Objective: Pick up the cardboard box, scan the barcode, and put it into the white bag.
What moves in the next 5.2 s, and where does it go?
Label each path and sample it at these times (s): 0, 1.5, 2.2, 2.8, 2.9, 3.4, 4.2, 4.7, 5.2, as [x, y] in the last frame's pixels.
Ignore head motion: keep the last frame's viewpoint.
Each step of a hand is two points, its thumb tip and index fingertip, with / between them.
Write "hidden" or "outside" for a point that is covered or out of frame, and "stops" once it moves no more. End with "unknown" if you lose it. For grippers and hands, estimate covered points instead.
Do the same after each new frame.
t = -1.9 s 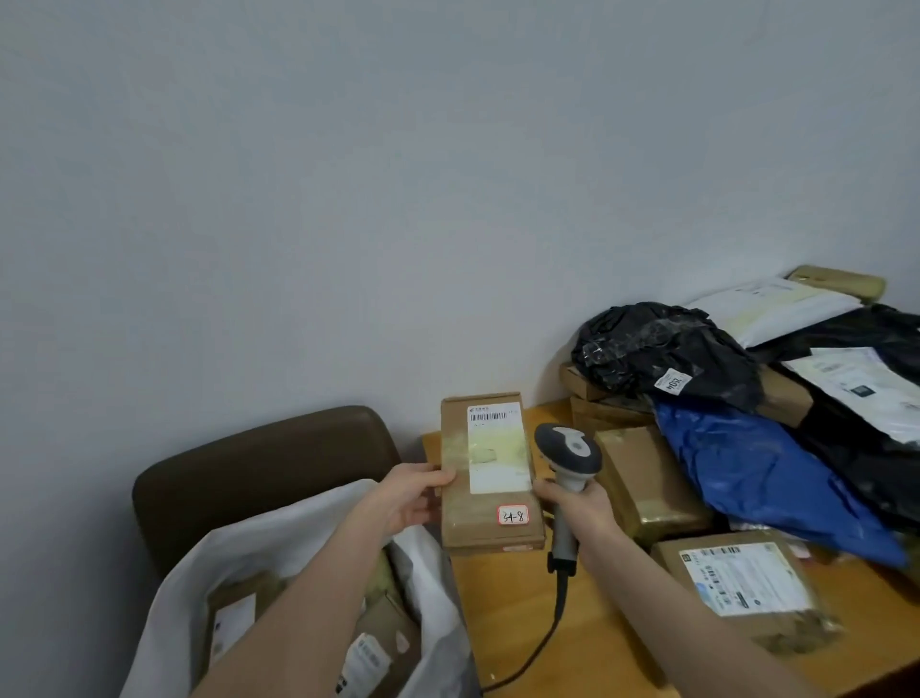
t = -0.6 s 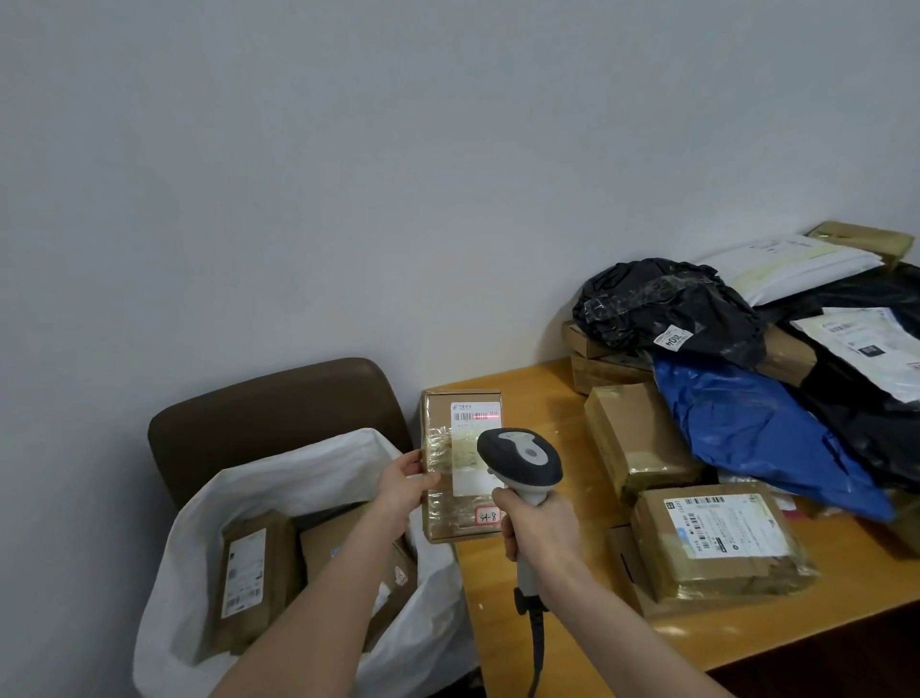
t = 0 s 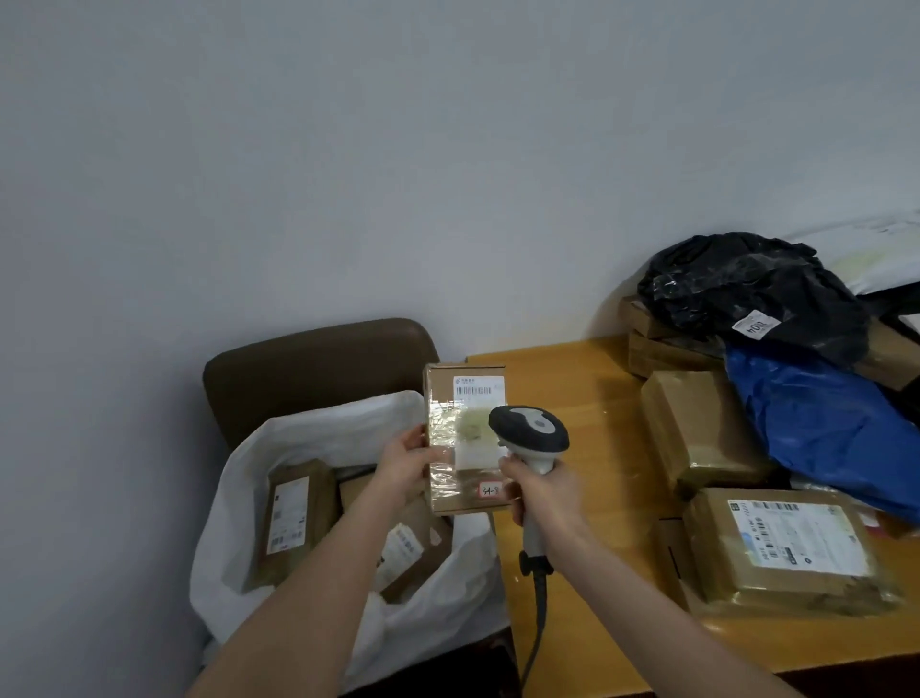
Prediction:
handheld barcode scanner: [533, 461] [521, 464] [859, 531] [836, 566] [842, 550] [799, 551] [843, 553] [844, 583] [840, 581]
flat cardboard box with yellowish label: [469, 438] [421, 496] stops
taped cardboard box with blue-marked label: [783, 550] [783, 550] [783, 550] [722, 566] [726, 569] [702, 553] [660, 490] [648, 496] [639, 495]
left hand: [450, 457]/[437, 432] [431, 476]/[431, 451] [716, 506]/[677, 476] [658, 525]/[611, 519] [674, 533]/[644, 539] [677, 565]/[640, 549] [657, 538]/[605, 515] [654, 541]/[589, 516] [642, 542]/[584, 518]
right hand: [503, 466]/[504, 480] [498, 466]/[498, 476] [829, 531]/[830, 543] [810, 586]/[816, 580] [812, 564]/[824, 560] [773, 568]/[774, 549] [809, 571]/[805, 570] [811, 602]/[811, 615] [804, 602]/[806, 612]

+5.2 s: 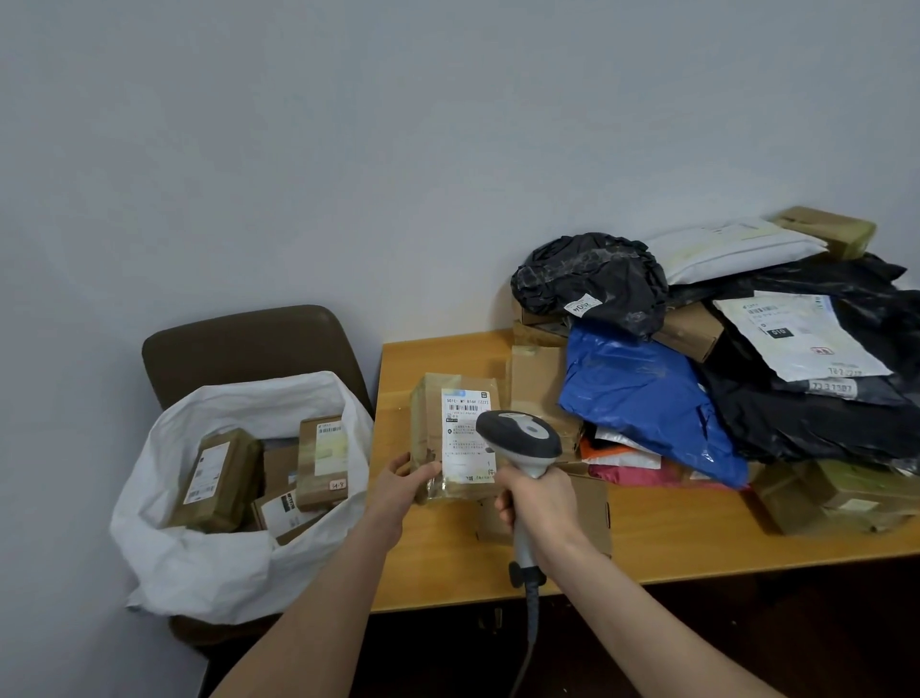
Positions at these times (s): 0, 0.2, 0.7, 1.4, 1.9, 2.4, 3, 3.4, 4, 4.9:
handheld barcode scanner: [525, 468] [488, 447] [309, 428] [322, 425] [371, 420] [556, 489] [603, 497] [564, 459] [582, 427] [525, 475]
taped cardboard box with blue-marked label: [459, 436] [432, 435] [252, 436] [269, 443] stops
flat brown box with pink sticker: [546, 515] [546, 515] [546, 515] [546, 515] [546, 515] [546, 515] [512, 507] [462, 454] [478, 409] [467, 421]
left hand: [441, 466]/[414, 455] [415, 463]/[388, 454] [236, 455]/[211, 455] [255, 447]/[250, 434] [324, 432]/[318, 414] [475, 483]/[461, 461] [461, 447]/[446, 473] [400, 430]/[391, 435] [409, 405]/[407, 397] [416, 446]/[400, 445]
right hand: [498, 484]/[494, 489] [465, 463]/[462, 468] [293, 443]/[288, 446] [309, 436]/[306, 437] [353, 421]/[350, 435] [535, 497]/[533, 511] [577, 500]/[586, 501] [533, 449]/[542, 453] [548, 412]/[574, 422] [495, 486]/[495, 498]

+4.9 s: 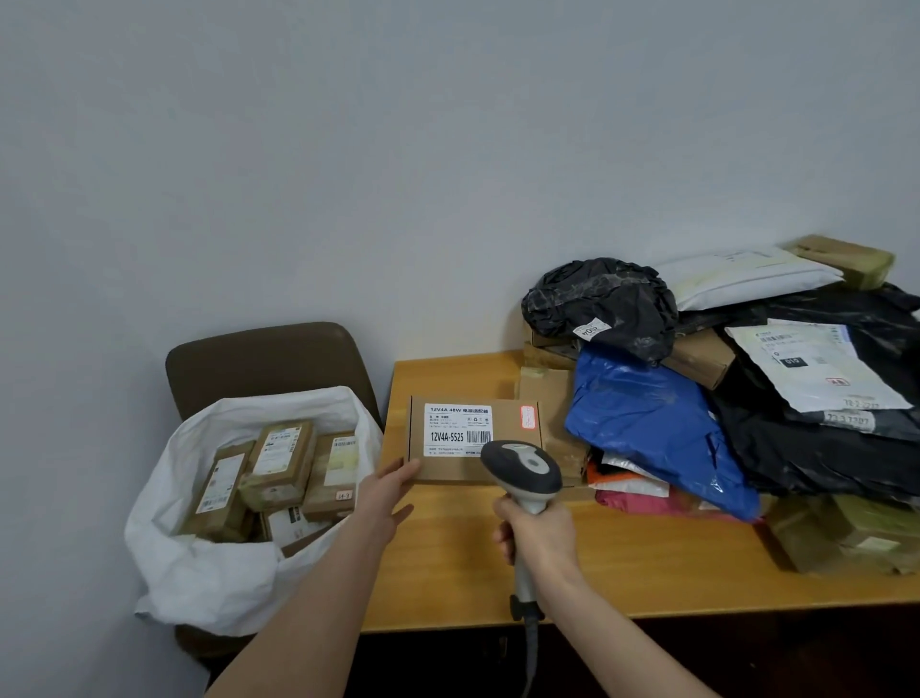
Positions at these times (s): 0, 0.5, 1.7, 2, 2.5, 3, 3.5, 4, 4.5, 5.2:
handheld barcode scanner: [526, 498] [503, 495] [316, 486] [325, 479] [419, 414] [593, 377] [579, 380] [538, 394] [503, 417] [504, 418]
flat brown box with pink sticker: [474, 440] [449, 446] [273, 527] stops
taped cardboard box with white label: [552, 410] [552, 410] [552, 410] [552, 410] [552, 410] [552, 410] [538, 418] [496, 423] [463, 422] [449, 398]
left hand: [422, 464]/[406, 462] [396, 473]/[382, 471] [229, 518]/[230, 504] [235, 512]/[241, 502] [369, 410]/[371, 398] [521, 403]/[492, 400] [524, 419]/[512, 435] [476, 412]/[475, 419] [446, 416]/[434, 402] [433, 408]/[424, 411]
right hand: [496, 508]/[496, 519] [477, 509]/[477, 520] [289, 489]/[313, 489] [302, 482]/[317, 486] [401, 419]/[396, 429] [571, 382]/[571, 389] [556, 380]/[563, 390] [515, 392]/[528, 402] [480, 416]/[485, 423] [472, 417]/[488, 426]

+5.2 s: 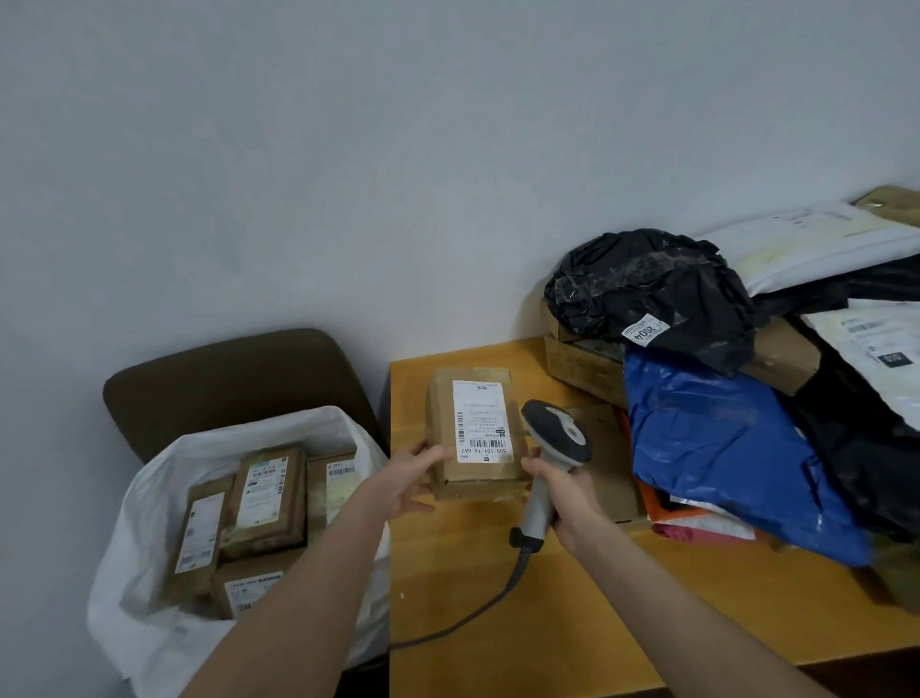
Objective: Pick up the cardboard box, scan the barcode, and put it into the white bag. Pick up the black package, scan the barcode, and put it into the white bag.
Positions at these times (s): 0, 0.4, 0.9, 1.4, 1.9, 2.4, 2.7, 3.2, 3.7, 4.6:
handheld barcode scanner: [552, 461] [544, 488] [550, 513] [534, 497] [328, 502] [213, 491] [235, 491] [251, 491] [404, 438] [805, 375]
taped cardboard box with white label: [476, 432] [456, 407] [458, 407] [441, 415] [286, 500] [197, 506] [190, 515] [198, 513] [185, 505] [185, 505]
left hand: [459, 452]/[444, 448] [441, 448]/[418, 430] [445, 450]/[414, 429] [426, 460]/[401, 444] [250, 551]/[227, 542] [125, 525]/[126, 519] [197, 511]/[171, 483] [203, 514]/[196, 486] [349, 431]/[353, 405] [652, 366]/[621, 340]
right hand: [514, 465]/[530, 468] [513, 510]/[512, 513] [517, 537]/[519, 551] [502, 519]/[503, 527] [309, 532]/[307, 536] [196, 513]/[195, 514] [214, 511]/[218, 513] [236, 508]/[233, 509] [384, 454]/[380, 463] [770, 379]/[769, 389]

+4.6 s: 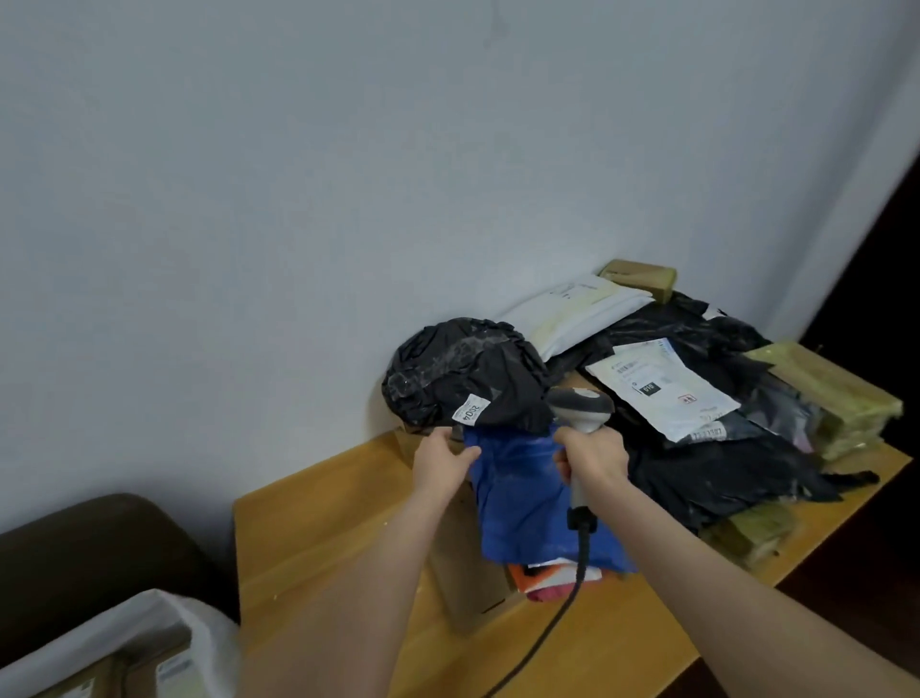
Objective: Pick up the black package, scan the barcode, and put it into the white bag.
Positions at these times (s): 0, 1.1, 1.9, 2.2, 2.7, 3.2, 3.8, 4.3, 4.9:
handheld barcode scanner: [581, 429] [593, 382] [394, 434] [331, 446] [342, 522] [319, 579] [323, 586] [318, 588] [162, 622]
black plastic package: [466, 377] [533, 348] [239, 506] [233, 579] [209, 571] [223, 587] [221, 596] [220, 602] outside
left hand: [478, 446]/[450, 427] [486, 317]/[487, 318] [124, 462]/[101, 439] [233, 501]/[219, 452] [171, 543]/[166, 537] [179, 576]/[176, 569] [166, 592]/[163, 585] [159, 606]/[153, 596] outside
right hand: [560, 437]/[561, 448] [565, 371]/[573, 378] [356, 454]/[375, 449] [305, 486]/[325, 459] [309, 540]/[313, 546] [285, 615]/[285, 625] [290, 623]/[292, 636] [288, 629]/[293, 641] [125, 653]/[126, 655]

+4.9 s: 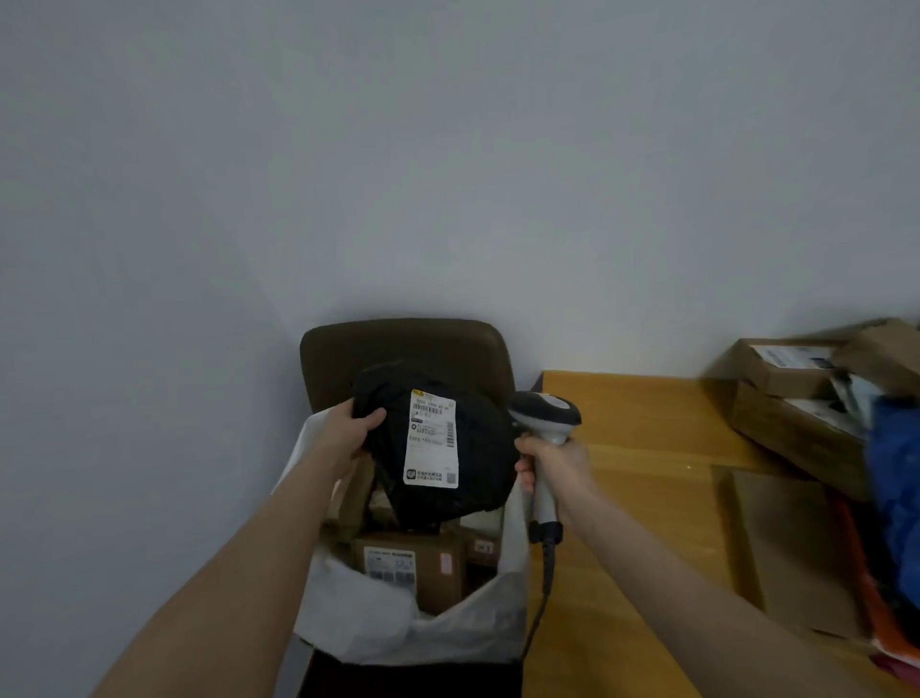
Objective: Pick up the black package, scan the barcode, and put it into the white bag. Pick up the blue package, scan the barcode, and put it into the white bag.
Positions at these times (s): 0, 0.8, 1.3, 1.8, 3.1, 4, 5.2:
handheld barcode scanner: [545, 442] [496, 470] [591, 455] outside outside outside [737, 495]
black plastic package: [434, 443] [424, 479] [433, 475] stops
blue plastic package: [897, 482] [897, 482] [897, 482] [897, 482] outside [813, 444] [656, 458]
left hand: [384, 410]/[382, 400] [427, 505]/[427, 453] [492, 444]/[492, 420] [820, 463]/[795, 425] [839, 481]/[783, 466] [673, 476]/[681, 480] [568, 469]/[567, 475]
right hand: [517, 448]/[517, 450] [474, 473]/[475, 475] [562, 460]/[561, 464] outside outside [886, 496]/[882, 500] [710, 480]/[727, 488]

